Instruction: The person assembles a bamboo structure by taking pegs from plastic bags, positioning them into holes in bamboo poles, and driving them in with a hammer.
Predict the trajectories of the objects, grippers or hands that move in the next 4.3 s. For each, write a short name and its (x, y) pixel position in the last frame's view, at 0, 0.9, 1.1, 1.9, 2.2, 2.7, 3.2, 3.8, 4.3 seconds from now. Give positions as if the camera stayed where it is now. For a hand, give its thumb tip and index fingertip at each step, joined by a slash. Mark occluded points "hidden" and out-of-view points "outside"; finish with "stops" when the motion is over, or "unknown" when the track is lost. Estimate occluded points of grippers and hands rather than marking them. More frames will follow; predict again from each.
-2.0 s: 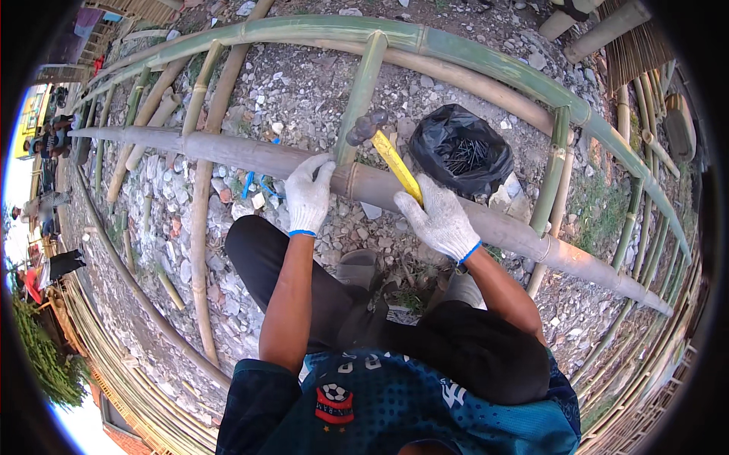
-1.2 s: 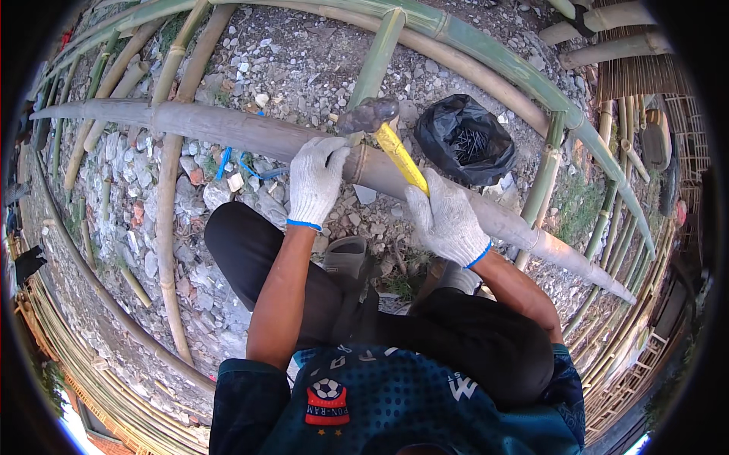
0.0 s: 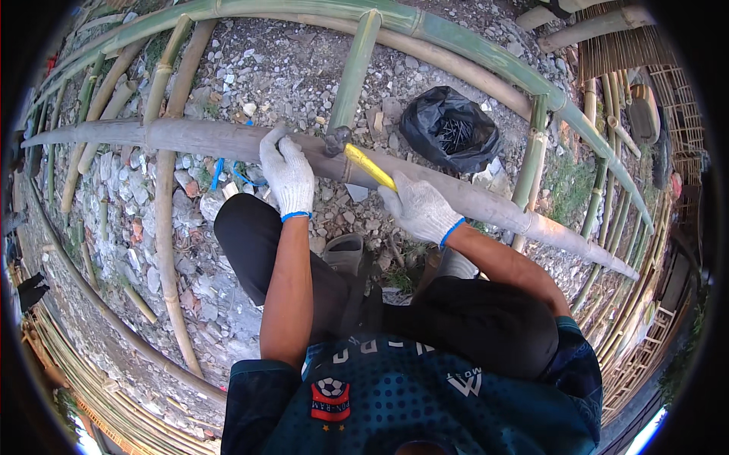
yellow-handled hammer: (370, 166) (510, 240) (513, 251) (524, 177) (482, 115) (557, 124) (662, 213) (645, 228) (620, 188)
black plastic bag of nails: (450, 130) (450, 130) (450, 130) (450, 130) (441, 128) (526, 131) (655, 234) (629, 233) (629, 233)
left hand: (283, 140)/(283, 130) (350, 124)/(341, 124) (360, 127)/(351, 124) (355, 113)/(339, 116) (353, 126)/(350, 135) (363, 222)/(359, 213) (567, 273)/(557, 261) (611, 176)/(608, 171) (602, 150)/(601, 146)
right hand: (383, 191)/(394, 184) (500, 253)/(499, 258) (503, 266)/(500, 271) (505, 190)/(510, 197) (464, 135)/(476, 140) (546, 151)/(547, 153) (659, 232)/(657, 228) (641, 233)/(643, 233) (617, 198)/(616, 199)

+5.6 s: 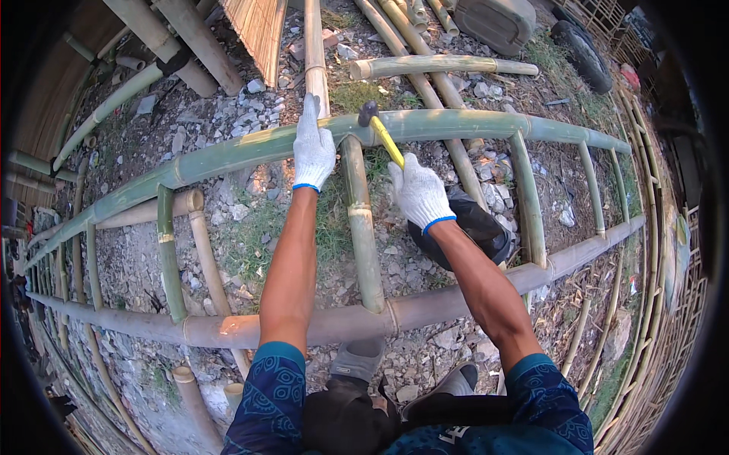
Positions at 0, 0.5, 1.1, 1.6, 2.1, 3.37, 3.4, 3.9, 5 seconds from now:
yellow-handled hammer: (388, 144) (570, 246) (553, 270) (526, 209) (397, 151) (379, 153) (374, 151) (424, 160) (533, 220)
left hand: (320, 131)/(311, 94) (447, 229)/(449, 225) (414, 206)/(413, 195) (331, 145)/(330, 138) (339, 137)/(335, 132) (320, 161)/(312, 147) (321, 165)/(313, 150) (300, 162)/(287, 147) (435, 206)/(439, 200)
right hand: (392, 167)/(407, 171) (559, 271)/(553, 274) (543, 288)/(537, 292) (517, 240)/(514, 246) (391, 182)/(404, 184) (385, 177)/(395, 174) (382, 175)/(393, 171) (415, 187)/(425, 185) (519, 246)/(522, 242)

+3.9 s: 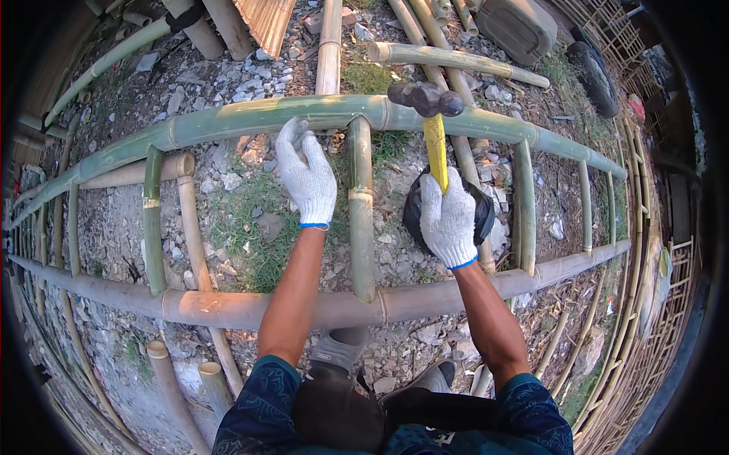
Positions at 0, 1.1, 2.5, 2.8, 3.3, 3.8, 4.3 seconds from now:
yellow-handled hammer: (436, 154) (534, 229) (543, 213) (469, 271) (431, 296) (420, 305) (422, 314)
left hand: (308, 138)/(296, 121) (434, 201)/(438, 196) (377, 257)/(384, 249) (362, 280)/(363, 259) (356, 302)/(357, 291) (362, 302)/(363, 293) (366, 303)/(363, 295)
right hand: (424, 180)/(433, 179) (518, 253)/(521, 249) (526, 237)/(519, 232) (464, 296)/(466, 290) (434, 323)/(436, 317) (426, 331)/(434, 326) (430, 342)/(438, 334)

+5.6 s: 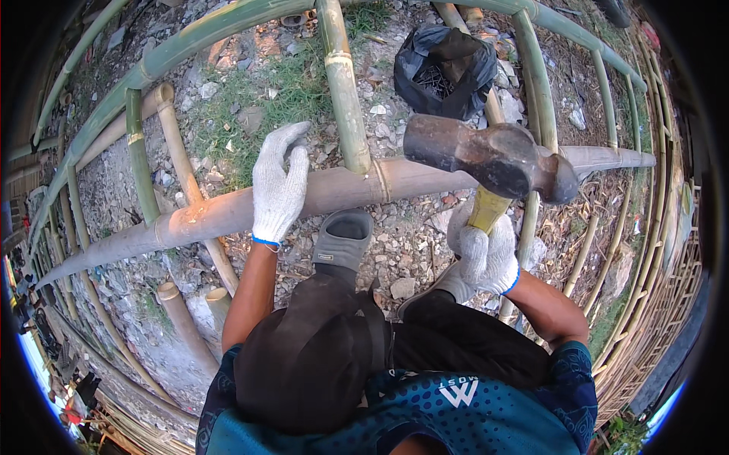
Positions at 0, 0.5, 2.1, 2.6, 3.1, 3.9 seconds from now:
yellow-handled hammer: (491, 199) (405, 196) (472, 248) (549, 204) (569, 197) (565, 208)
black plastic bag of nails: (444, 73) (444, 73) (427, 82) (456, 84) stops
left hand: (299, 153)/(305, 129) (301, 142)/(302, 124) (413, 67)/(419, 61) (504, 109)/(502, 99) (543, 150)/(542, 144) (542, 160)/(544, 152)
right hand: (445, 230)/(449, 217) (421, 223)/(432, 217) (470, 272)/(475, 272) (543, 220)/(537, 215) (561, 209)/(553, 213) (557, 216)/(558, 221)

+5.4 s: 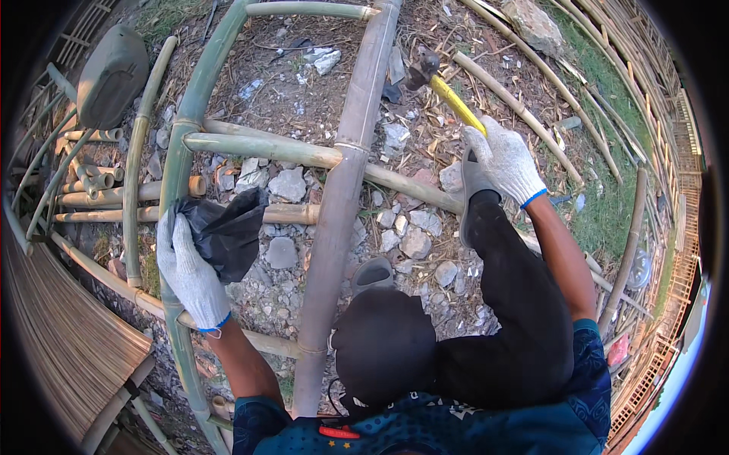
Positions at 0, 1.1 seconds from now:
black plastic bag of nails: (226, 233) (309, 84)
left hand: (178, 216)/(182, 201) (293, 72)/(268, 82)
right hand: (468, 133)/(479, 135) (451, 114)/(456, 123)

